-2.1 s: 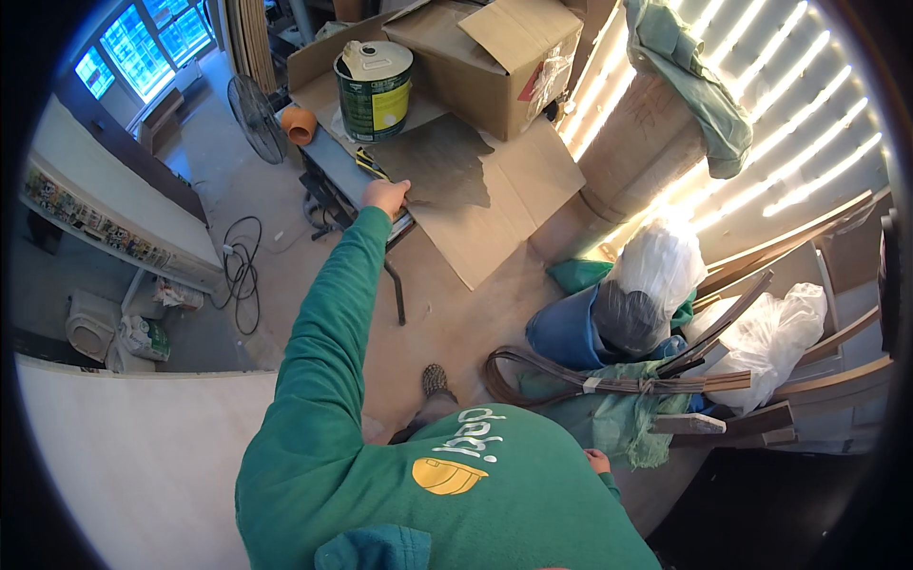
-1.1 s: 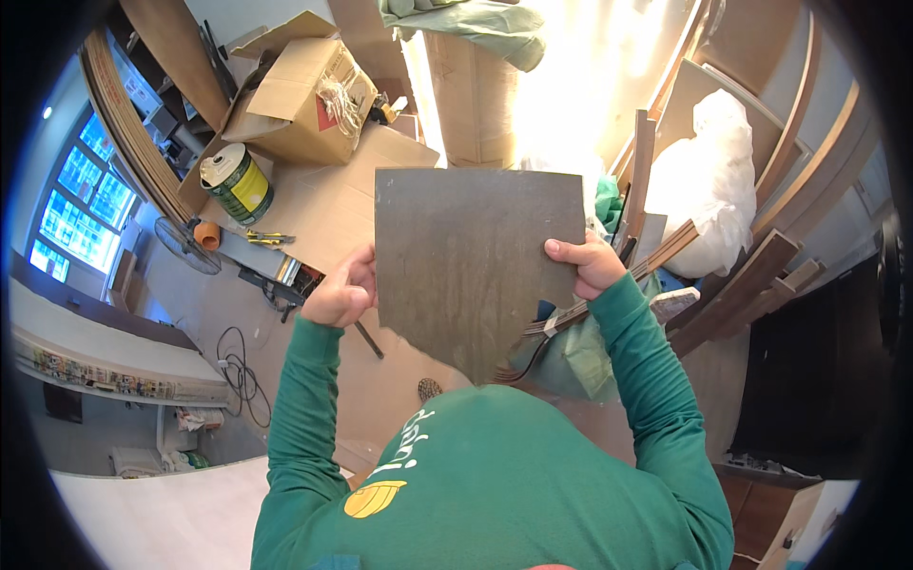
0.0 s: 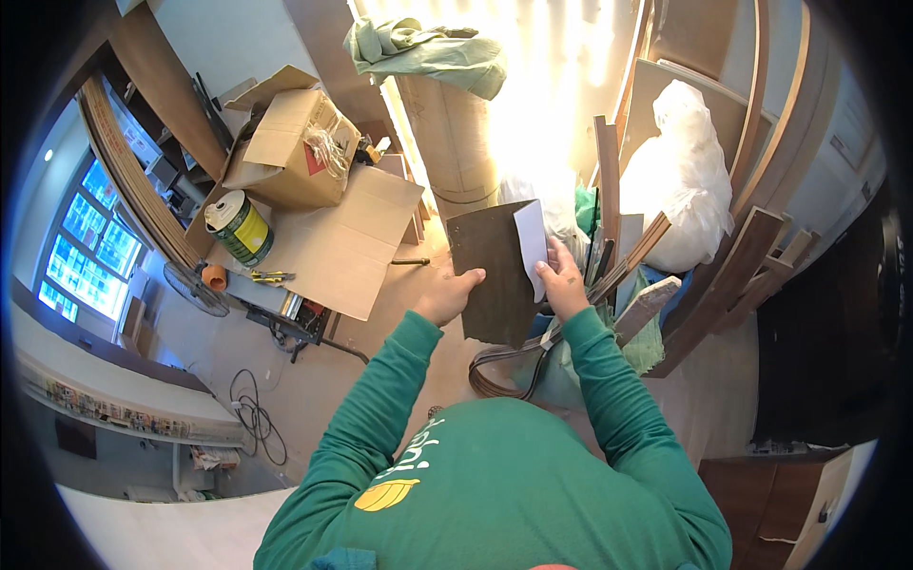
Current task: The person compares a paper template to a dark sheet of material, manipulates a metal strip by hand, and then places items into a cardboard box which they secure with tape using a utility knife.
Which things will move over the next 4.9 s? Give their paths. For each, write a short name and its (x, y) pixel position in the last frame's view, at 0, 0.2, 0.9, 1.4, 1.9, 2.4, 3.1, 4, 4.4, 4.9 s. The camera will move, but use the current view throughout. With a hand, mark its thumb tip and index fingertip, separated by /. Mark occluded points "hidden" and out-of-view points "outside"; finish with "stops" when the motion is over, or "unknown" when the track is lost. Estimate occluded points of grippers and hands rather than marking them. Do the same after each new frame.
dark wood-grain laminate sheet: (492, 271) (493, 277) (504, 261) (504, 254) (501, 276) (480, 250) (493, 313) (518, 268) (546, 208) (541, 300)
white-backed laminate offcut: (531, 245) (539, 253) (538, 240) (528, 239) (570, 244) (575, 233) (535, 278) (552, 224) (560, 221) (570, 257)
left hand: (480, 274)/(484, 259) (482, 276)/(488, 261) (490, 253)/(498, 237) (490, 252)/(491, 238) (484, 252)/(491, 241) (460, 237)/(465, 223) (524, 266)/(514, 259) (544, 220)/(532, 218) (547, 227)/(537, 225) (554, 241)/(549, 254)
right hand: (536, 264)/(548, 238) (536, 267)/(544, 244) (530, 251)/(529, 252) (520, 252)/(523, 253) (565, 252)/(563, 236) (586, 225)/(577, 215) (542, 280)/(550, 274) (554, 228)/(571, 227) (559, 232)/(572, 231) (570, 245)/(566, 239)

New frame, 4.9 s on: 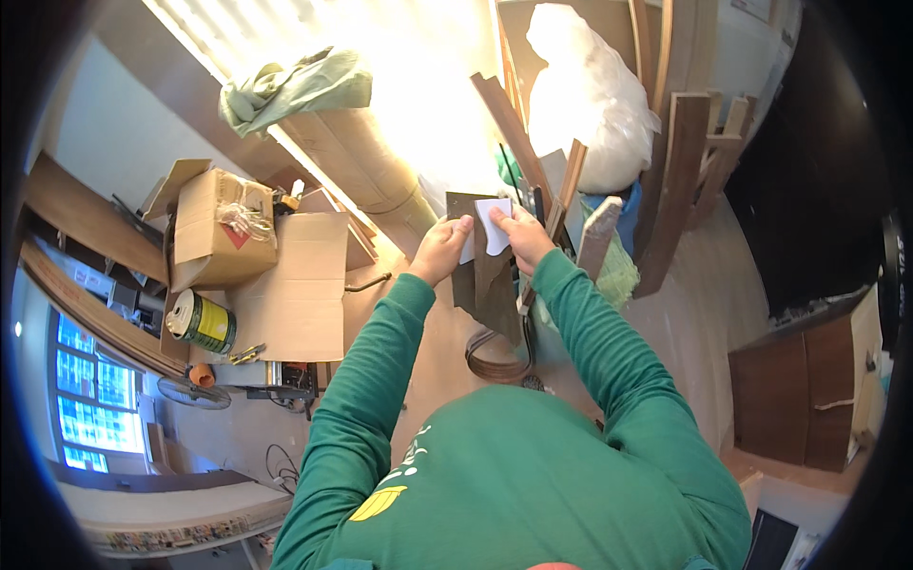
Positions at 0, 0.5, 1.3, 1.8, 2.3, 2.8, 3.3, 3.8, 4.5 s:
dark wood-grain laminate sheet: (482, 278) (422, 304) (381, 369) (395, 337) (472, 274) (474, 275) (491, 276) (495, 272) (485, 283)
white-backed laminate offcut: (494, 225) (615, 258) hidden hidden hidden hidden hidden hidden hidden
left hand: (468, 218)/(472, 230) (399, 282)/(402, 291) (357, 353)/(359, 360) (381, 332)/(378, 332) (446, 276)/(452, 269) (442, 262)/(430, 212) (461, 253)/(464, 253) (434, 286)/(444, 272) (425, 298)/(460, 266)
right hand: (487, 214)/(484, 209) (617, 255)/(620, 245) (596, 296)/(605, 291) (638, 289)/(646, 288) (524, 282)/(515, 273) (501, 286)/(491, 283) (508, 274)/(501, 277) (558, 247)/(533, 244) (526, 252)/(517, 224)

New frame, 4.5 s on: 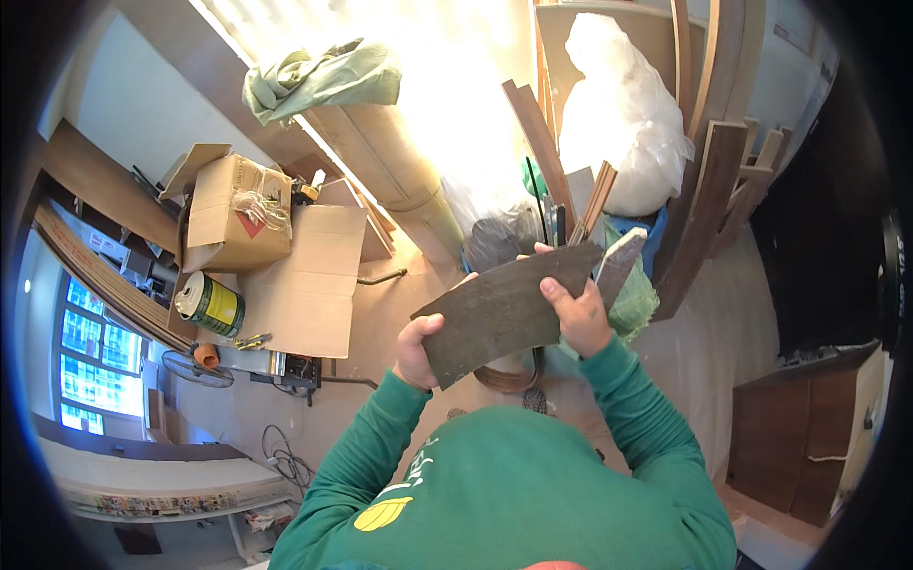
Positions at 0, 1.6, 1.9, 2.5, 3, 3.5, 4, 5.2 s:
dark wood-grain laminate sheet: (499, 306) (531, 280) (541, 330) (633, 291) hidden hidden hidden hidden
left hand: (436, 316)/(477, 284) (487, 258)/(485, 233) (504, 298)/(501, 282) (445, 369)/(447, 370) (420, 422)/(416, 421) (406, 435)/(406, 448) (420, 446)/(406, 434) (366, 459)/(362, 456)
right hand: (546, 281)/(541, 248) (575, 245)/(536, 248) (559, 314)/(548, 312) (630, 291)/(626, 303) (603, 329)/(624, 323) (610, 320)/(614, 308) (572, 386)/(576, 382) (461, 361)/(471, 358)

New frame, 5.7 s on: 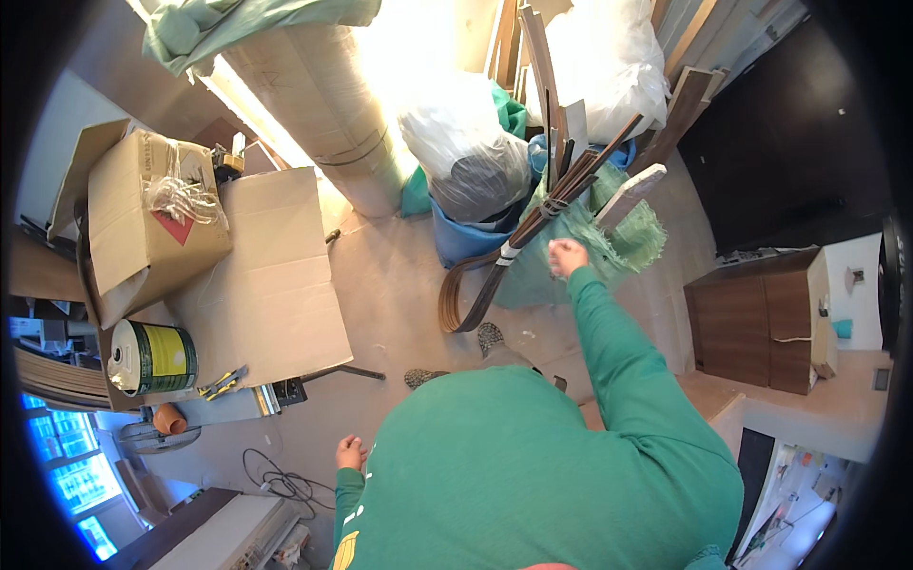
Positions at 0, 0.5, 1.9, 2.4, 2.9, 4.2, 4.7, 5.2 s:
looped bundle of brown edging strips: (508, 254) (508, 259) (486, 262) (496, 262) (510, 254) (529, 254) stops
gray-green tie strap: (551, 207) hidden (497, 259) (520, 224) (614, 188) (651, 125) (615, 144) (532, 183)
left hand: (358, 438)/(353, 434) (387, 453)/(380, 450) (520, 265)/(514, 248) (551, 219)/(544, 199) (624, 182)/(604, 167) (626, 120)/(619, 97) (551, 168)/(539, 165) (545, 205)/(537, 198)
right hand: (545, 243)/(549, 244) (539, 207)/(558, 206) (480, 281)/(481, 256) (484, 278)/(489, 252) (497, 261)/(502, 242) (691, 153)/(690, 156) (655, 158)/(652, 167) (588, 184)/(589, 185)

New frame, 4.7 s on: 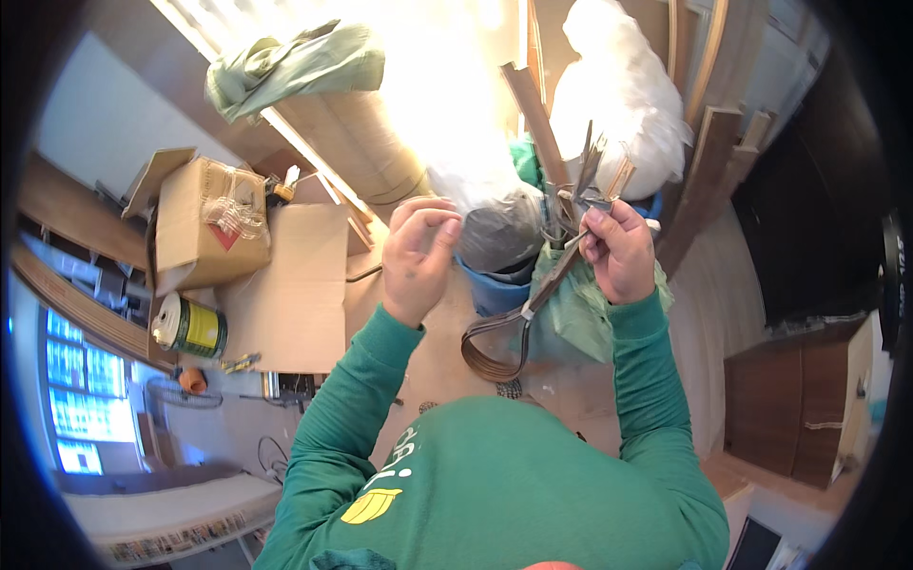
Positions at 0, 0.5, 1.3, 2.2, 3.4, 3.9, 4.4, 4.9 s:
gray-green tie strap: (585, 197) (452, 248) (367, 319) (237, 371) (219, 384) (215, 380) (204, 364) (202, 390)
left hand: (462, 226)/(456, 223) (437, 260)/(431, 253) (362, 335)/(358, 325) (238, 384)/(234, 383) (209, 390)/(204, 393) (211, 383)/(204, 382) (194, 385)/(191, 379) (187, 388)/(187, 382)
right hand: (592, 209)/(590, 219) (469, 240)/(475, 242) (371, 309)/(376, 310) (244, 372)/(246, 372) (218, 355)/(220, 359) (214, 370)/(218, 372) (223, 331)/(222, 336) (207, 348)/(215, 354)

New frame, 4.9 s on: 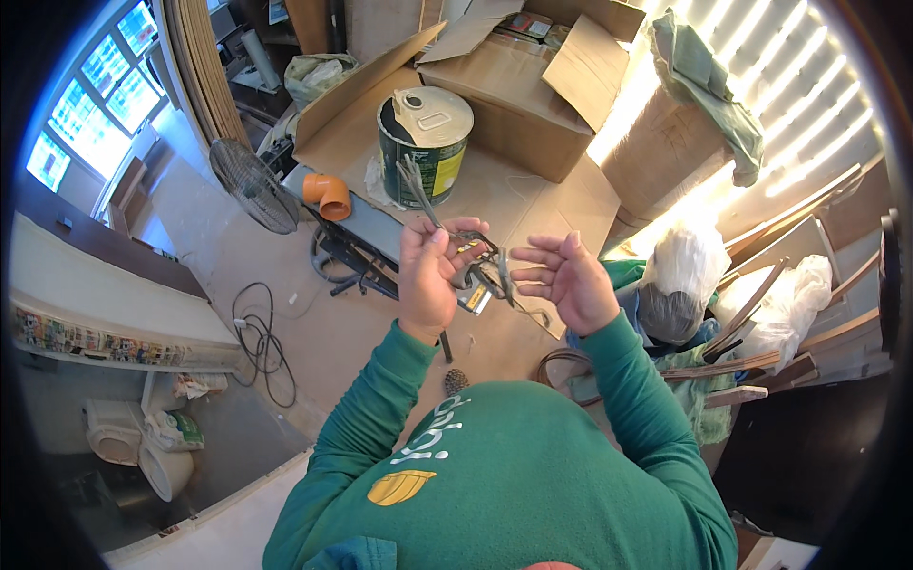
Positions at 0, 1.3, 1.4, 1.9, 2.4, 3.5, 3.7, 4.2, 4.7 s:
gray-green tie strap: (481, 261) (514, 277) (515, 274) (517, 262) (502, 253) (650, 271) (669, 266) (637, 270) (614, 274)
left hand: (438, 231)/(442, 222) (458, 280)/(461, 263) (453, 279)/(452, 265) (374, 306)/(377, 315) (335, 275)/(341, 273) (649, 195)/(628, 200) (647, 238)/(626, 231) (636, 242)/(632, 243) (625, 241)/(623, 242)
right hand: (569, 235)/(536, 237) (567, 253)/(563, 239) (576, 251)/(573, 235) (675, 220)/(667, 206) (710, 245)/(703, 237) (640, 249)/(622, 237) (662, 225)/(640, 229) (665, 207)/(647, 206) (657, 201)/(650, 210)

